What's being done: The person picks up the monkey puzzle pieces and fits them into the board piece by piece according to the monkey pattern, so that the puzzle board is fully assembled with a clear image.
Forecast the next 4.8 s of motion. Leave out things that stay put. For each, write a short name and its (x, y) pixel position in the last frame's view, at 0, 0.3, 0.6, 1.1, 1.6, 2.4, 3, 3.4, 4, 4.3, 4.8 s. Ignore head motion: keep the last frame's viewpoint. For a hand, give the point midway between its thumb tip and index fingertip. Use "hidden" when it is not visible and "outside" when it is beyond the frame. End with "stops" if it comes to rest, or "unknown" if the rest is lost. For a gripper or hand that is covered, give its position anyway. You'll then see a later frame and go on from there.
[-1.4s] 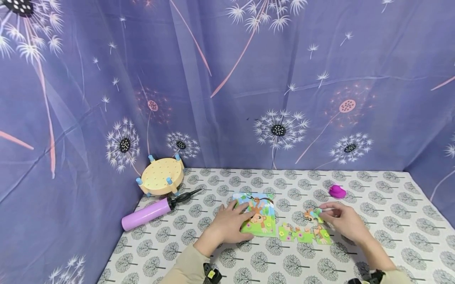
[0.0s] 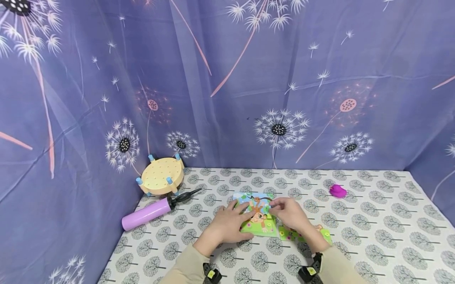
green corner puzzle piece with yellow flowers: (285, 234) (285, 234) (285, 234) (285, 234) (285, 234) (287, 232) (287, 231) (280, 221) (246, 219) (240, 220) (238, 221)
right hand: (271, 210) (271, 209) (273, 210) (275, 210) (287, 224) (292, 237) (293, 231) (285, 219) (256, 217) (248, 218) (245, 220)

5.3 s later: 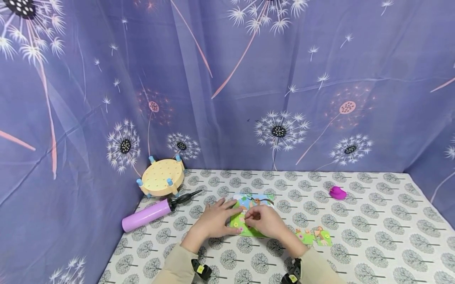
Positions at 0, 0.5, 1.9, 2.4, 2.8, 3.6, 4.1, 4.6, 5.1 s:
green edge puzzle piece with pink flower: (306, 237) hidden (305, 236) (305, 236) (305, 236) (287, 226) (260, 225) (251, 226) (251, 226)
right hand: (247, 221) (266, 219) (307, 238) (308, 239) (308, 239) (293, 222) (266, 220) (256, 221) (258, 223)

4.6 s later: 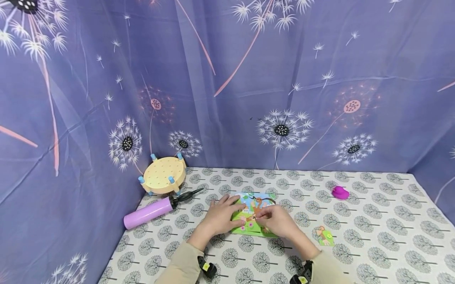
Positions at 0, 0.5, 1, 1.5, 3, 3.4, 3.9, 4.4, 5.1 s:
green corner puzzle piece with monkey arm: (325, 236) (325, 236) (325, 236) hidden (325, 236) (326, 236) (323, 235) (299, 226) (279, 222)
left hand: (248, 213) (248, 213) (252, 213) (256, 214) (264, 216) stops
right hand: (258, 220) (260, 222) (263, 224) (281, 220) (327, 240) (329, 242) (326, 233) (303, 225) (283, 217)

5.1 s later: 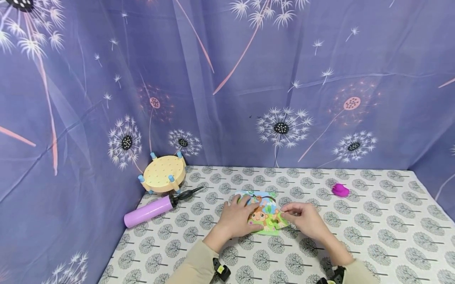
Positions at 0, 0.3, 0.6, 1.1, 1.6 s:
green corner puzzle piece with monkey arm: (279, 220) (272, 222) (269, 223) stops
right hand: (283, 215) (278, 217) (274, 219) (272, 220) (271, 222)

